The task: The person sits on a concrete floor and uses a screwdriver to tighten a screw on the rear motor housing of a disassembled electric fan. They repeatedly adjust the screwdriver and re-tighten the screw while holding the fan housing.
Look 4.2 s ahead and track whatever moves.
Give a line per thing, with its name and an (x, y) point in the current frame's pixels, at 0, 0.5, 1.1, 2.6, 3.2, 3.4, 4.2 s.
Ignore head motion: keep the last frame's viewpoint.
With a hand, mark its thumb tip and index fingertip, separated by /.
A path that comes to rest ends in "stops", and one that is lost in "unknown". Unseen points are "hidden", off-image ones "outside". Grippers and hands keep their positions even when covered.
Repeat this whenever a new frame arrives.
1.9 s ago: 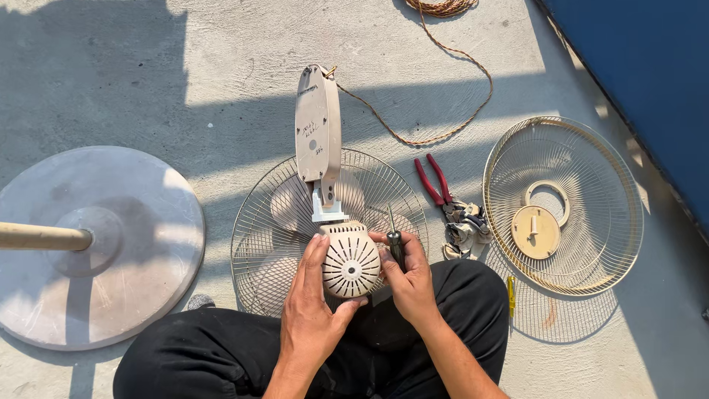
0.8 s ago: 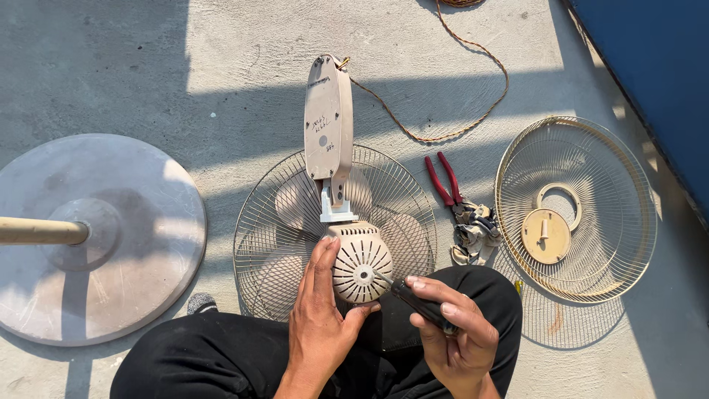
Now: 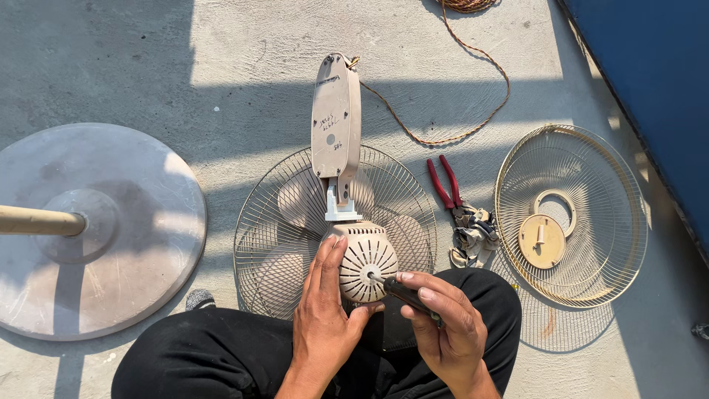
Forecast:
black-handled screwdriver: (403, 293) (386, 280) (387, 280) (375, 272) (372, 271) hidden hidden
left hand: (376, 308)/(342, 237) (377, 307)/(343, 240) (377, 306)/(341, 236) (376, 302)/(338, 234) (372, 301)/(338, 235) (373, 302)/(338, 235) (365, 294)/(339, 234)
right hand: (404, 309)/(424, 290) (394, 297)/(395, 275) (388, 295)/(392, 263) (368, 280)/(366, 238) (364, 278)/(367, 251) (375, 305)/(362, 280) (356, 298)/(345, 267)

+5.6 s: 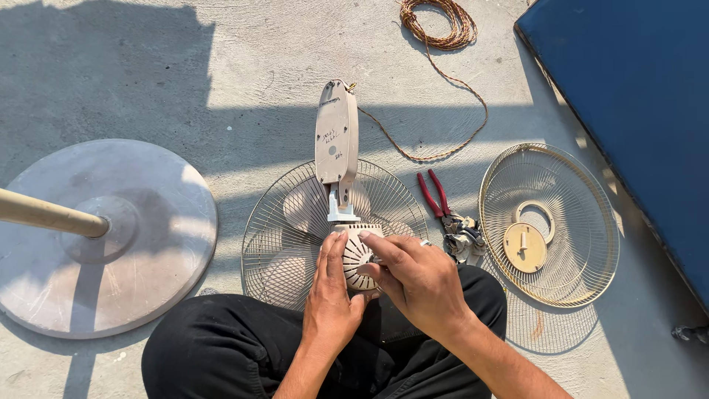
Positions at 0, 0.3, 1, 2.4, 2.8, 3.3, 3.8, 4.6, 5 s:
black-handled screwdriver: (376, 260) (375, 262) (377, 261) (385, 256) (375, 254) (372, 257) (370, 260) (384, 250) (381, 240)
right hand: (366, 270)/(367, 232) (369, 266)/(367, 225) (376, 272)/(363, 240) (375, 266)/(392, 255) (362, 262)/(369, 242) (364, 265)/(349, 237) (373, 270)/(363, 251) (375, 258)/(396, 248) (396, 274)/(397, 264)

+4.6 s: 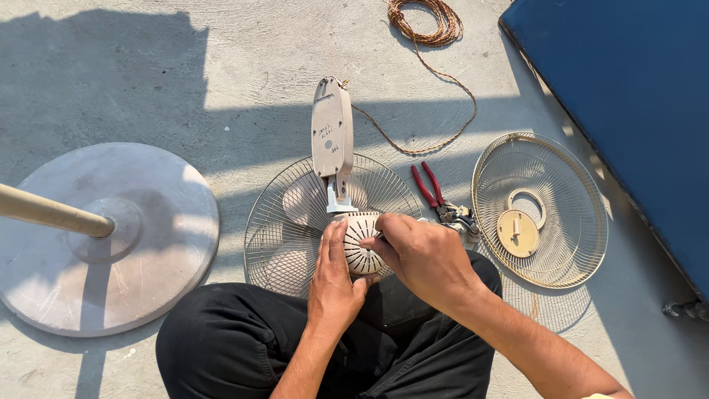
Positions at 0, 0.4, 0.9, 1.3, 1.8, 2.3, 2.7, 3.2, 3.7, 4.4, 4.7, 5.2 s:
black-handled screwdriver: (380, 237) (377, 229) (375, 240) (374, 249) (425, 202) (405, 209) (410, 208) (416, 207) (411, 242) (388, 239) (385, 236) (377, 233)
beige fan head with motor housing, grille and cord: (360, 243) (358, 242) (357, 245) (362, 245) (362, 239) (363, 227) (363, 226) (362, 229) (361, 232) stops
left hand: (369, 279)/(342, 220) (365, 277)/(341, 219) (363, 282)/(341, 221) (365, 280)/(341, 221) (370, 277)/(340, 217) (384, 267)/(345, 207) (383, 265)/(350, 205) (376, 268)/(351, 208) (376, 273)/(339, 208) stops
right hand: (372, 246)/(391, 235) (392, 261)/(393, 251) (385, 270)/(379, 242) (380, 258)/(389, 239) (419, 208)/(422, 198) (402, 220)/(403, 204) (412, 219)/(425, 203) (417, 220)/(431, 206) (408, 254)/(428, 235) (387, 250)/(396, 227) (381, 247)/(392, 222) (375, 244)/(368, 214)

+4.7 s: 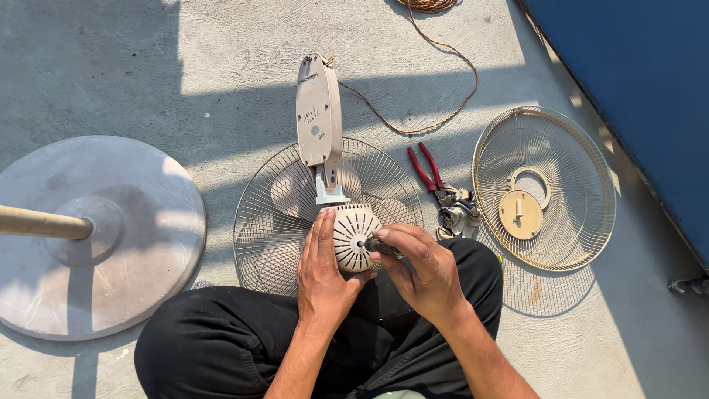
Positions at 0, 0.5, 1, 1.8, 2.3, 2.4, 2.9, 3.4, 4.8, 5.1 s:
black-handled screwdriver: (378, 245) (367, 244) (396, 242) (449, 239) (399, 242) (397, 249) (397, 246) (395, 242) (431, 265) (424, 248)
beige fan head with motor housing, grille and cord: (353, 236) (353, 237) (354, 236) (357, 242) (350, 235) (352, 236) (356, 232) (354, 228) (358, 222) (361, 223)
left hand: (374, 276)/(329, 211) (374, 277)/(330, 211) (374, 273)/(330, 213) (377, 281)/(319, 220) (368, 271)/(324, 211) (364, 272)/(321, 210) (377, 270)/(331, 207) (372, 265)/(330, 205) (374, 258)/(348, 201) (378, 261)/(340, 197)
right hand: (374, 256)/(384, 231) (366, 254)/(355, 225) (369, 275)/(343, 252) (455, 238)/(488, 197) (372, 262)/(379, 223) (362, 275)/(375, 215) (367, 269)/(377, 210) (367, 267)/(376, 208) (418, 274)/(414, 242) (406, 252)/(405, 229)

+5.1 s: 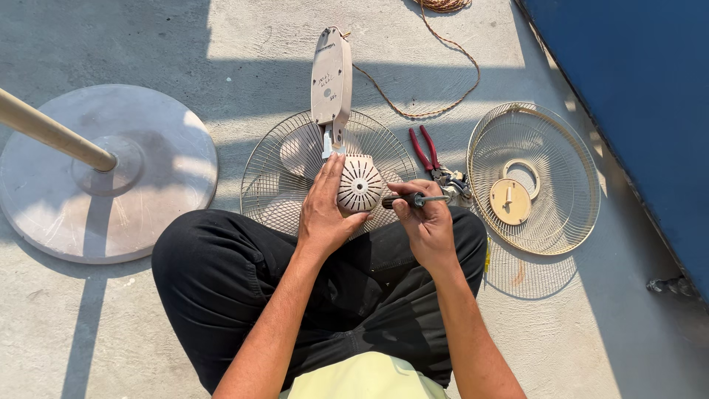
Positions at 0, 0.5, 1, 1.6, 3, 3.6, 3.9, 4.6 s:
black-handled screwdriver: (411, 201) (396, 182) (396, 179) (396, 167) (380, 161) (376, 159) (367, 162) (362, 166)
beige fan head with motor housing, grille and cord: (357, 183) (356, 184) (353, 183) (354, 169) stops
left hand: (369, 220)/(340, 156) (372, 223)/(340, 157) (372, 220)/(340, 155) (374, 203)/(340, 146) (377, 205)/(339, 148) (377, 207)/(339, 148) (371, 208)/(340, 148) (372, 203)/(343, 144)
right hand: (394, 203)/(395, 183) (381, 185)/(400, 174) (382, 184)/(393, 169) (397, 180)/(399, 166) (381, 174)/(396, 150) (373, 172)/(385, 148) (364, 175)/(363, 149) (367, 180)/(356, 148)

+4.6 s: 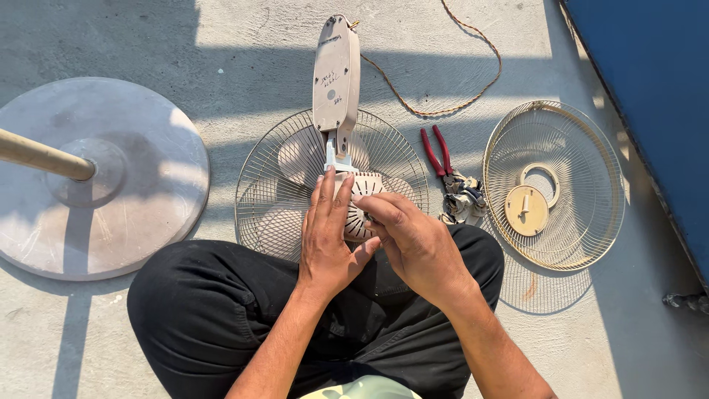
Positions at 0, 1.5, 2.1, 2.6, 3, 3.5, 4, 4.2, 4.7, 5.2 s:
black-handled screwdriver: (370, 217) (384, 229) (458, 236) (402, 217) (388, 209) (384, 206) (392, 171) (401, 143) (427, 165) (409, 205)
beige fan head with motor housing, grille and cord: (359, 204) (355, 215) (356, 206) (354, 205) (353, 202) (344, 195) (350, 162) (352, 130) (349, 136) (354, 152)
left hand: (379, 241)/(347, 177) (373, 255)/(349, 187) (341, 245)/(315, 187) (329, 229)/(325, 187) (331, 231)/(324, 182) (358, 238)/(312, 189) (367, 198)/(313, 162) (367, 162)/(315, 124) (323, 166)/(306, 154) (374, 215)/(364, 180)
right hand: (375, 230)/(364, 199) (370, 233)/(379, 210) (466, 224)/(453, 206) (391, 220)/(385, 205) (391, 216)/(381, 203) (379, 213)/(373, 209) (383, 171)/(381, 175) (387, 143)/(385, 145) (429, 170)/(420, 160) (407, 216)/(415, 200)

